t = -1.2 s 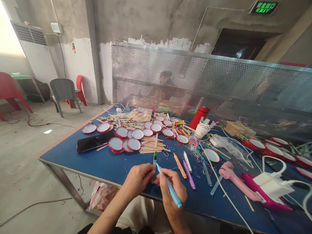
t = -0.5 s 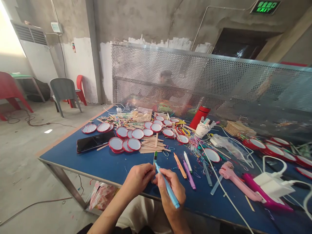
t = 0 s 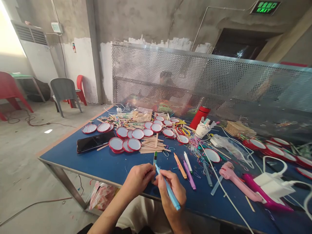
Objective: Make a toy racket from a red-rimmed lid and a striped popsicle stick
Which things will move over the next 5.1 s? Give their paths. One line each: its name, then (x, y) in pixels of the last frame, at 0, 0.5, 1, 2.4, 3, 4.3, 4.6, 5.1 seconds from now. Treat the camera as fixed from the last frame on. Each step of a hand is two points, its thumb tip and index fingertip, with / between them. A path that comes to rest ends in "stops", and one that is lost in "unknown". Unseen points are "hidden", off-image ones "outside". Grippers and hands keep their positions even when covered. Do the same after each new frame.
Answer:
light blue marker: (168, 188) (167, 186) (167, 186) (169, 186) (170, 188) (170, 184) (172, 183) (189, 163)
right hand: (162, 174)/(159, 172) (160, 173)/(158, 172) (159, 174)/(156, 172) (162, 173)/(160, 171) (162, 174)/(160, 172) (159, 174)/(157, 172) (161, 174)/(158, 171) (187, 161)/(179, 154)

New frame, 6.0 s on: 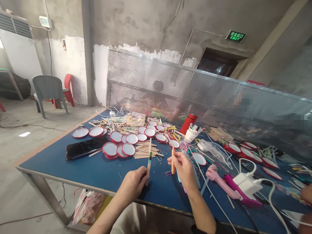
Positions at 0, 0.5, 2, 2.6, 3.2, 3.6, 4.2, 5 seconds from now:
orange marker: (173, 161) (168, 184) (162, 191) (165, 191) (161, 195) (162, 194) (162, 194) (170, 163)
purple marker: (185, 179) (185, 179) (185, 179) (185, 179) (185, 179) (185, 179) (185, 179) (184, 170)
left hand: (148, 175)/(146, 181) (147, 179)/(144, 186) (148, 177)/(144, 186) (147, 181)/(145, 190) (148, 180)/(146, 190) (148, 179)/(145, 188) stops
right hand: (172, 153)/(171, 155) (164, 178)/(163, 173) (157, 182)/(151, 181) (160, 181)/(153, 180) (157, 183)/(152, 182) (158, 183)/(154, 181) (159, 183)/(153, 182) (179, 166)/(176, 158)

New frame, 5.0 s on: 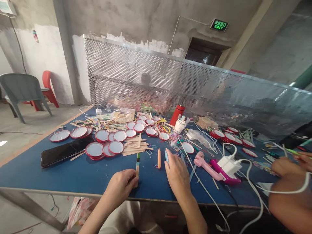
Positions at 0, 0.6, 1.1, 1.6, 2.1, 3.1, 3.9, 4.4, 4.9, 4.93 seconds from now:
purple marker: (172, 163) (172, 158) (160, 182) (150, 191) (153, 190) (149, 190) stops
right hand: (167, 159)/(164, 151) (171, 161)/(170, 154) (153, 179)/(150, 177) (146, 185)/(139, 185) (149, 183)/(142, 184) (146, 183)/(140, 184) stops

